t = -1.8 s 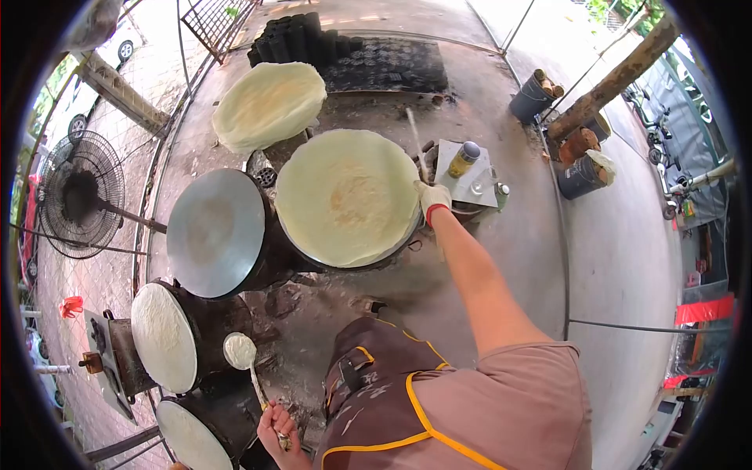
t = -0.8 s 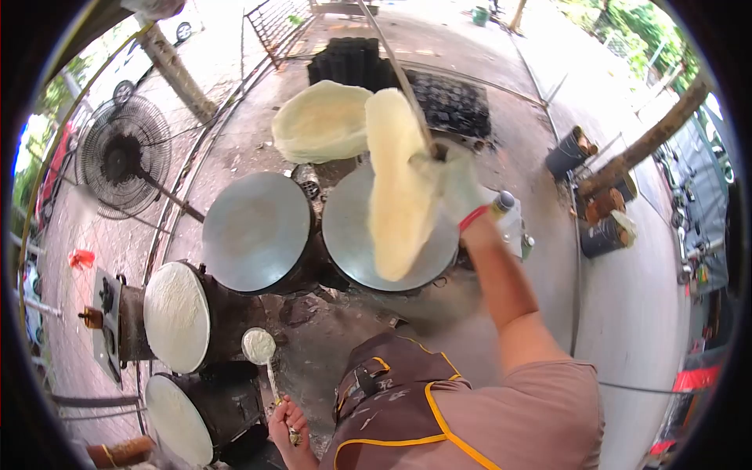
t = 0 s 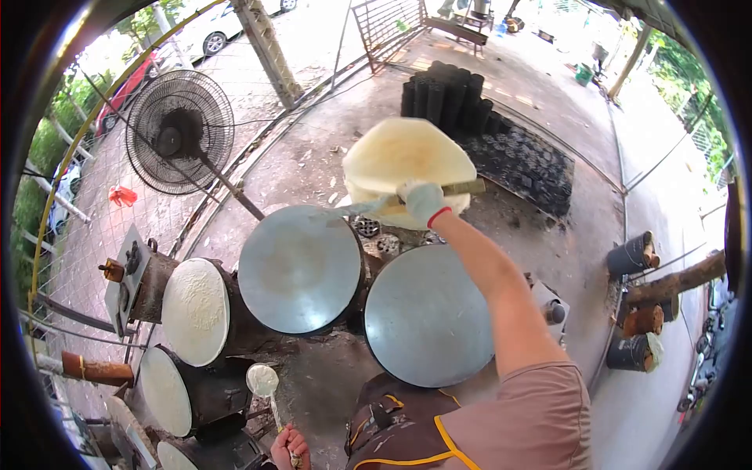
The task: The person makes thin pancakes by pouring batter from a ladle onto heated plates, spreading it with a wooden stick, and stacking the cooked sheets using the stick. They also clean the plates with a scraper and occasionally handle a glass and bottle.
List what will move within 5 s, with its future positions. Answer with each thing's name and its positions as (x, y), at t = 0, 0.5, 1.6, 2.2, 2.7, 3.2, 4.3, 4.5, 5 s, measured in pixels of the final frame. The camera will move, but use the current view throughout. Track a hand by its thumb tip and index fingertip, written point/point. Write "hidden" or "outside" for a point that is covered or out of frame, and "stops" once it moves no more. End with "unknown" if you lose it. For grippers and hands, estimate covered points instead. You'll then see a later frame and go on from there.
metal ladle: (268, 390) (244, 437) outside hidden hidden outside (483, 318) (475, 306) (445, 280)
wooden spreading stick: (394, 201) (311, 251) outside hidden outside outside (511, 349) (498, 353) (473, 327)
left hand: (285, 431)/(284, 441) outside/(285, 466) outside unknown
right hand: (405, 197)/(405, 195) (354, 259)/(349, 243) outside unknown

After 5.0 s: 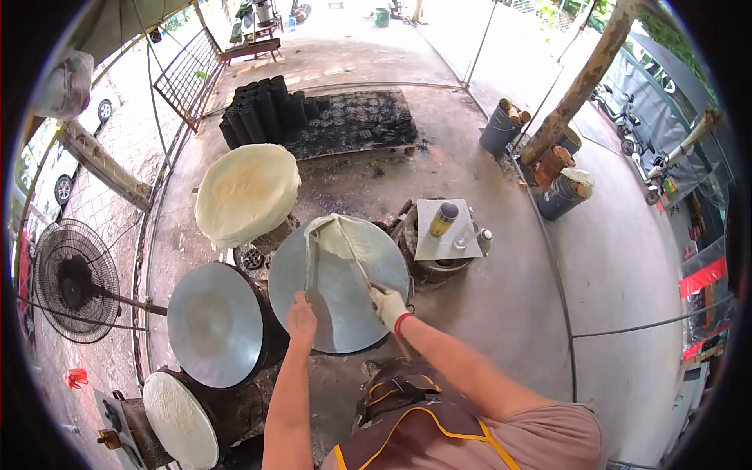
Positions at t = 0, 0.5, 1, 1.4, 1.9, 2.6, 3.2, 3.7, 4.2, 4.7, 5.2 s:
metal ladle: (311, 249) (287, 265) (286, 301) (260, 324) (260, 349) (335, 349) (336, 353) (255, 423) (283, 464) (321, 446) (382, 389)
wooden spreading stick: (362, 268) (367, 274) (329, 278) (323, 288) (339, 260) (362, 270) (382, 312) (346, 360) (359, 361) (401, 341) (416, 312)
left hand: (308, 306)/(301, 298) (275, 337)/(270, 313) (282, 379)/(272, 355) (304, 392)/(298, 386) (327, 389)/(322, 388) (394, 407)/(384, 406) (378, 416)/(368, 413) outside outside outside (435, 439)/(433, 430)
right hand: (373, 290)/(370, 287) (371, 288)/(369, 282) (350, 292)/(348, 290) (356, 290)/(354, 290) (359, 268)/(360, 270) (369, 265)/(372, 269) (405, 313)/(400, 315) (352, 379)/(352, 376) (361, 378)/(360, 378) (414, 362)/(412, 360) (434, 321)/(430, 319)

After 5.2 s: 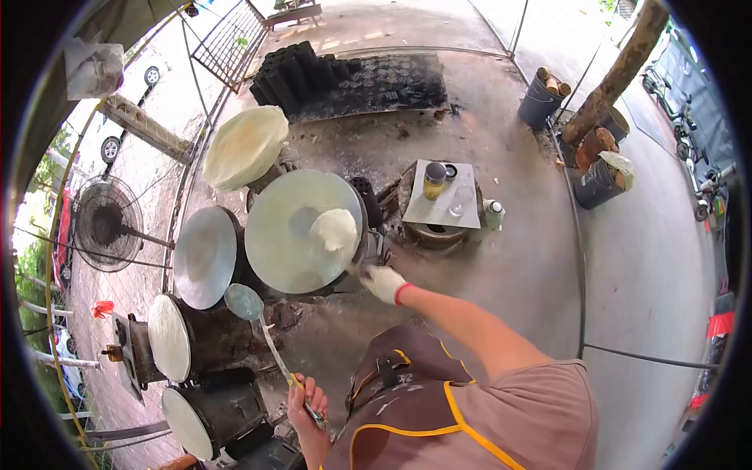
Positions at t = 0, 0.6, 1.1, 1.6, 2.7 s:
metal ladle: (259, 317) (230, 297) (269, 325) (277, 316) (222, 279)
wooden spreading stick: (350, 266) (335, 246) (340, 242) (335, 214) (315, 255)
left hand: (294, 387)/(300, 379) (276, 385)/(271, 375) (291, 379)/(291, 375) (299, 361)/(300, 363) (236, 323)/(240, 322)
right hand: (365, 279)/(368, 277) (355, 261)/(354, 250) (347, 257)/(346, 251) (336, 232)/(336, 231) (322, 269)/(321, 262)

